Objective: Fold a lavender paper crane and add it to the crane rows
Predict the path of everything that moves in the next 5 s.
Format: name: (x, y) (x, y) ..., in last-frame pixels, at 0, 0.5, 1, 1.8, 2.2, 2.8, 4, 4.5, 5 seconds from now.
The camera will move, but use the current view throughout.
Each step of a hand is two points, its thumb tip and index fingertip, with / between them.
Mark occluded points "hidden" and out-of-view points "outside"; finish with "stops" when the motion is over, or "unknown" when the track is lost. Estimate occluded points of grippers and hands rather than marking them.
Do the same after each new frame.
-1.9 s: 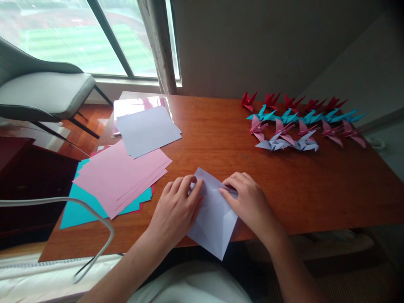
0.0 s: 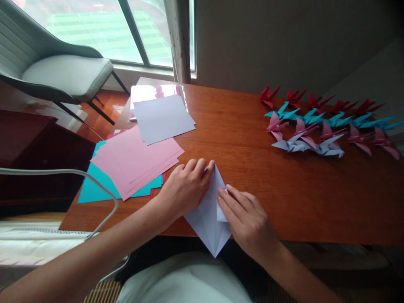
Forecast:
left hand: (208, 180)/(214, 162) (206, 189)/(210, 174) (207, 202)/(216, 188) (206, 202)/(216, 187) (206, 202)/(217, 187) (203, 203)/(216, 187) (208, 209)/(220, 188) stops
right hand: (230, 211)/(215, 200) (231, 210)/(216, 198) (230, 210)/(215, 198) (230, 209)/(216, 198) (234, 221)/(221, 196) (216, 165)/(217, 167) stops

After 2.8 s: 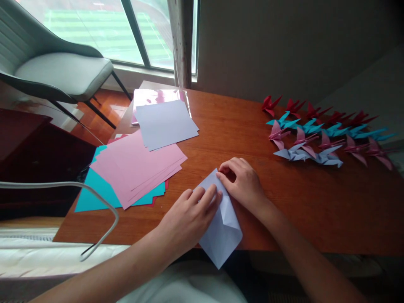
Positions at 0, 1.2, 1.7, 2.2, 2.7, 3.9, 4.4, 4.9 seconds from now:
left hand: (207, 211)/(220, 195) (212, 219)/(224, 197) (214, 220)/(224, 197) (215, 220)/(225, 198) (215, 221)/(223, 199) (219, 221)/(223, 204) (219, 222)/(223, 203) (219, 220)/(225, 198)
right hand: (220, 173)/(221, 175) (219, 170)/(221, 174) (220, 170)/(222, 174) (219, 170)/(222, 173) (221, 169)/(222, 173) (229, 230)/(221, 222) (234, 223)/(220, 219) (238, 195)/(233, 195)

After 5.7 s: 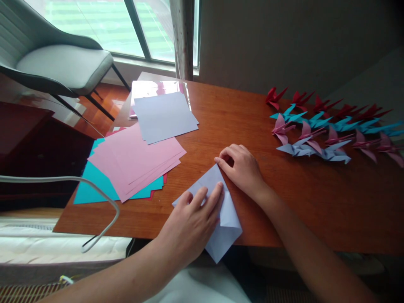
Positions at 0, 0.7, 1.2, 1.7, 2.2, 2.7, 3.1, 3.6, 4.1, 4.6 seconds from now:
right hand: (217, 158)/(222, 163) (220, 167)/(225, 170) (227, 189)/(234, 186) (223, 177)/(231, 179) (216, 160)/(222, 162) (219, 171)/(227, 170) (230, 189)/(238, 188) (219, 165)/(226, 167) (218, 163)/(226, 165) (231, 191)/(238, 185)

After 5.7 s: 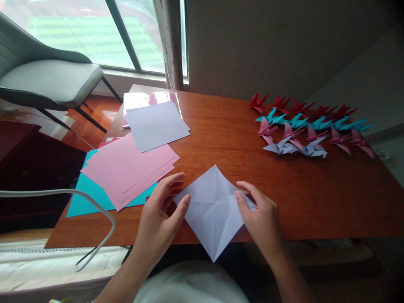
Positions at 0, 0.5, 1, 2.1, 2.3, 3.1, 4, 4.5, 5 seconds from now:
creased lavender origami sheet: (214, 210) (217, 207) (222, 208) stops
left hand: (189, 195)/(185, 178) (198, 194)/(199, 178) (202, 202)/(212, 180) (225, 224)/(224, 190) (221, 224)/(221, 190) (223, 229)/(223, 193) stops
right hand: (240, 193)/(237, 185) (239, 193)/(236, 183) (236, 187)/(228, 175) (228, 187)/(220, 169) (230, 187)/(220, 169) (228, 187)/(221, 169) (228, 183)/(222, 166) stops

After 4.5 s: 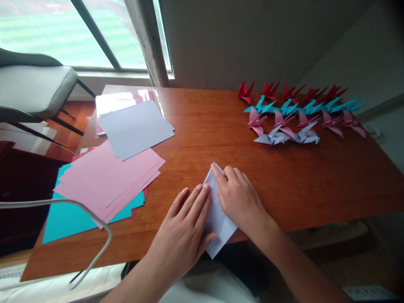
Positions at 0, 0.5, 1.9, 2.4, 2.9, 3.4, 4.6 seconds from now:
right hand: (221, 183)/(213, 164) (219, 183)/(212, 166) (221, 181)/(213, 163) (217, 165)/(217, 155) (203, 179)/(207, 151) (209, 173)/(208, 150) (203, 182)/(201, 154)

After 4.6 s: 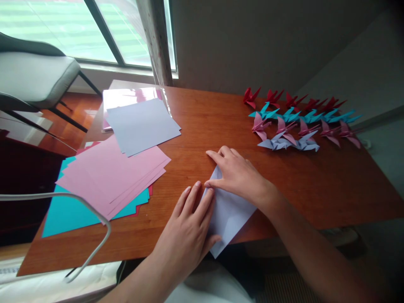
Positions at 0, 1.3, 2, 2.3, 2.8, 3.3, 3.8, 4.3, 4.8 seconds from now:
creased lavender origami sheet: (223, 210) (221, 209) (211, 209) (209, 211) (209, 211) (204, 215) stops
left hand: (222, 235)/(216, 197) (200, 204)/(207, 192) (193, 185)/(193, 168) (198, 193)/(198, 179) (200, 192)/(196, 172) (202, 193)/(193, 169) stops
right hand: (207, 182)/(207, 154) (220, 166)/(218, 156) (229, 183)/(230, 186) (225, 188)/(232, 191) (227, 195)/(226, 193) (228, 203)/(213, 192) (224, 209)/(208, 200) (220, 210)/(204, 204) (220, 210)/(204, 203)

